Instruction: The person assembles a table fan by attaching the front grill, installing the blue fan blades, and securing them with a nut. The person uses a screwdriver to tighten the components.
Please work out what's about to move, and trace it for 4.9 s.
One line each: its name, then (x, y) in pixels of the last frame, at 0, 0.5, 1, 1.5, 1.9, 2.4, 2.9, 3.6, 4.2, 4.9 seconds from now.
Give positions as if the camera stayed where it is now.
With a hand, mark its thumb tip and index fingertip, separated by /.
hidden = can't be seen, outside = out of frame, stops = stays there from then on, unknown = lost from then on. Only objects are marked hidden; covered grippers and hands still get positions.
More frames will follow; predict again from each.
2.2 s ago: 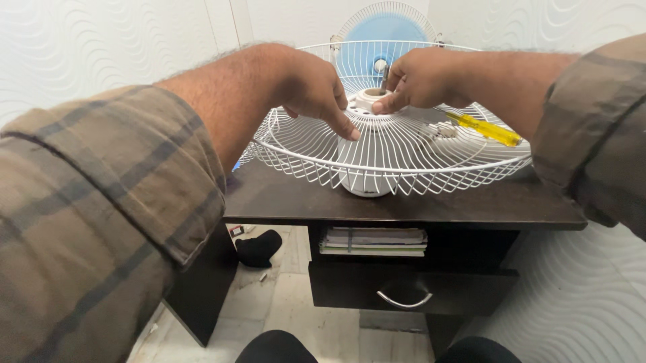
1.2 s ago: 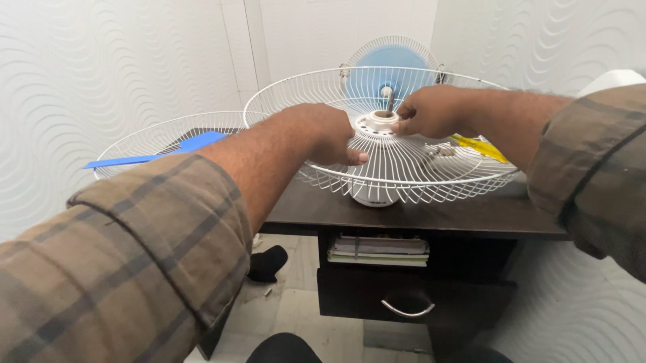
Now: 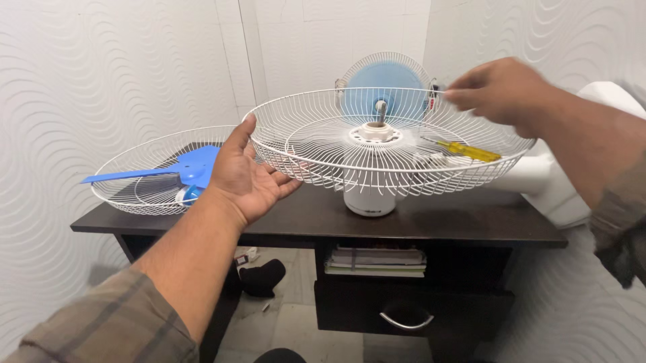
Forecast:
white table fan with rear grill: (376, 138) (378, 134) (380, 132) (379, 131) (380, 129) (379, 127) (379, 128) (376, 131) (377, 127) (379, 125)
yellow screwdriver: (462, 150) (462, 150) (462, 150) (462, 150) (456, 142) (453, 123) (407, 106) (395, 129) (520, 49) (528, 124)
left hand: (249, 116)/(261, 135) (263, 122)/(278, 131) (263, 111)/(278, 136) (285, 125)/(284, 146) (288, 120)/(292, 140) (288, 118)/(285, 139) (297, 127)/(291, 147) (299, 132)/(304, 149) (296, 135)/(303, 148) (304, 182)/(274, 154)
right hand: (452, 101)/(456, 96) (508, 93)/(517, 100) (504, 101)/(513, 106) (452, 142)/(466, 135) (465, 156)/(463, 140) (464, 125)/(464, 126) (410, 141)/(406, 123) (414, 165)/(388, 133) (489, 87)/(517, 78) (496, 156)/(512, 142)

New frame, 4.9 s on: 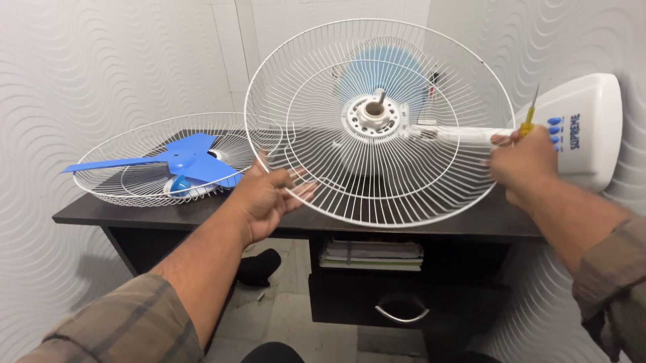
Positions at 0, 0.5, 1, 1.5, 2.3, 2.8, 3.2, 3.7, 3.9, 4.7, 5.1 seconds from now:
yellow screwdriver: (527, 125) (519, 141) (530, 138) (470, 130) (341, 157) (296, 167) (296, 164) (282, 163) (265, 164) (262, 175) (287, 154)
blue three-blade fan propeller: (182, 157) (182, 157) (182, 157) (182, 157) (182, 157) (182, 157) (182, 157) (180, 174) (182, 170) (167, 151) (136, 108)
white wire front grill: (182, 160) (182, 160) (182, 160) (182, 160) (182, 160) (189, 168) (187, 176) stops
left hand: (293, 179)/(263, 149) (297, 189)/(272, 161) (296, 182)/(281, 167) (279, 165)/(253, 157) (228, 194)/(211, 179) (221, 203)/(205, 207) (195, 175)/(185, 188) (191, 187)/(186, 188) (184, 183)/(176, 188) (165, 161)/(163, 163) (155, 134)/(154, 123)
right hand: (493, 149)/(510, 134) (487, 157)/(505, 150) (486, 160)/(526, 152) (444, 155)/(472, 128) (331, 179)/(343, 156) (292, 192)/(298, 165) (290, 188)/(298, 162) (277, 186)/(283, 162) (263, 186)/(267, 160) (261, 197)/(262, 171) (266, 167)/(284, 162)

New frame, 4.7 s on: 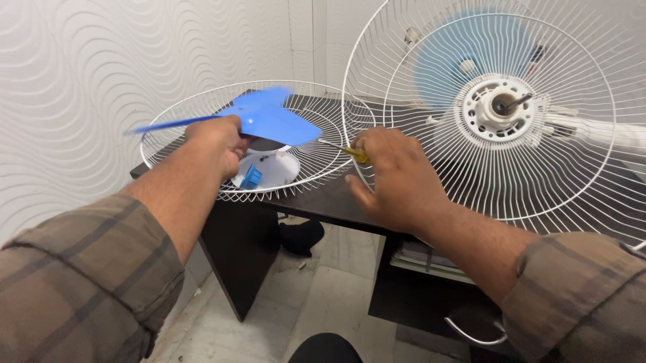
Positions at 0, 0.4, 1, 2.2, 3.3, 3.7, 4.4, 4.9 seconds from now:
yellow screwdriver: (357, 154) (393, 133) (500, 137) outside outside outside (524, 143) (559, 158)
blue three-blade fan propeller: (247, 113) (226, 61) (396, 66) (549, 70) (534, 85) (528, 84) stops
left hand: (243, 123)/(240, 125) (240, 93)/(239, 80) (398, 133)/(383, 114) (394, 109)/(369, 96) (399, 109)/(372, 80) (395, 109)/(365, 83) (389, 112)/(329, 94) (391, 131)/(337, 104)
right hand: (351, 180)/(357, 150) (367, 147)/(384, 143) (449, 168)/(467, 152) (598, 164)/outside (594, 151)/(637, 165) (587, 148)/(632, 157) (537, 164)/(525, 99) (526, 181)/(570, 140)

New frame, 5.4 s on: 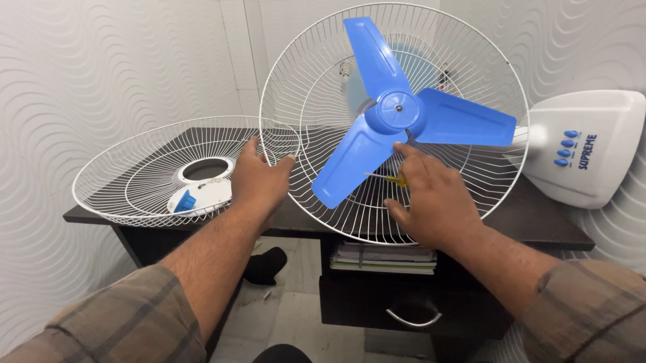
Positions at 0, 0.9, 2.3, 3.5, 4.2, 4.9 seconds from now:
yellow screwdriver: (399, 179) (357, 213) (322, 199) (447, 150) (415, 141) (403, 128)
blue blade nut: (186, 203) (186, 203) (183, 200) (428, 140) (405, 144) hidden
left hand: (293, 159)/(253, 137) (278, 191)/(270, 186) (184, 200)/(180, 205) (385, 184)/(369, 118) (354, 182)/(382, 118) (270, 161)/(254, 145)
right hand: (388, 203)/(399, 164) (351, 228)/(360, 206) (303, 219)/(320, 195) (420, 140)/(436, 119) (398, 151)/(406, 135) (391, 135)/(398, 104)

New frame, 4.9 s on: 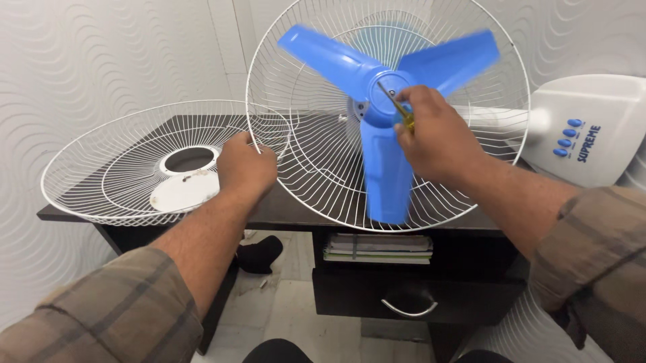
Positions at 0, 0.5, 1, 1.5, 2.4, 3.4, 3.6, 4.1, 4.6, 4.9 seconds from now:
yellow screwdriver: (405, 115) (400, 122) (401, 133) (415, 161) (407, 189) (423, 160) (420, 154) (440, 120) (441, 79) (422, 87)
blue blade nut: hidden hidden hidden (407, 138) (408, 184) (411, 160) (409, 153) (426, 121) (422, 84) (403, 92)
left hand: (265, 151)/(247, 135) (271, 145)/(259, 128) (269, 143)/(259, 124) (287, 154)/(260, 104) (356, 208)/(350, 135) (355, 212)/(349, 140) (353, 212)/(350, 139) (295, 160)/(278, 142) (296, 162)/(282, 157) (296, 161)/(283, 154)
right hand: (392, 122)/(399, 89) (402, 135)/(392, 102) (401, 146)/(392, 101) (413, 170)/(408, 130) (412, 202)/(404, 173) (406, 172)/(421, 148) (403, 164)/(416, 132) (420, 135)/(432, 103) (419, 95)/(419, 74) (410, 106)/(408, 77)

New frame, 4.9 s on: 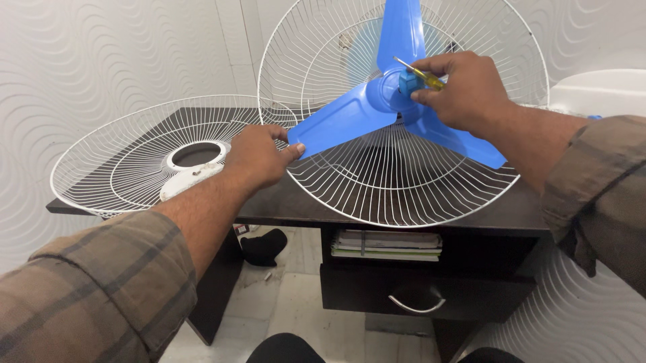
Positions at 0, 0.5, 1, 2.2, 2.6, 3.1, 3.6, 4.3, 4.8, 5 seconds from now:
yellow screwdriver: (428, 79) (417, 80) (412, 78) (422, 111) (402, 199) (396, 208) (406, 211) stops
left hand: (302, 151)/(290, 145) (302, 151)/(290, 146) (302, 152)/(287, 141) (320, 138)/(311, 106) (329, 154)/(320, 118) (328, 157)/(317, 120) (321, 158)/(328, 123) (321, 159)/(322, 128) stops
right hand: (415, 97)/(414, 68) (415, 96)/(402, 71) (398, 102)/(416, 60) (415, 121)/(424, 94) (401, 208)/(398, 192) (394, 219)/(398, 198) (432, 126)/(408, 92) (424, 125)/(406, 91) (418, 127)/(394, 79) (411, 129)/(391, 64)

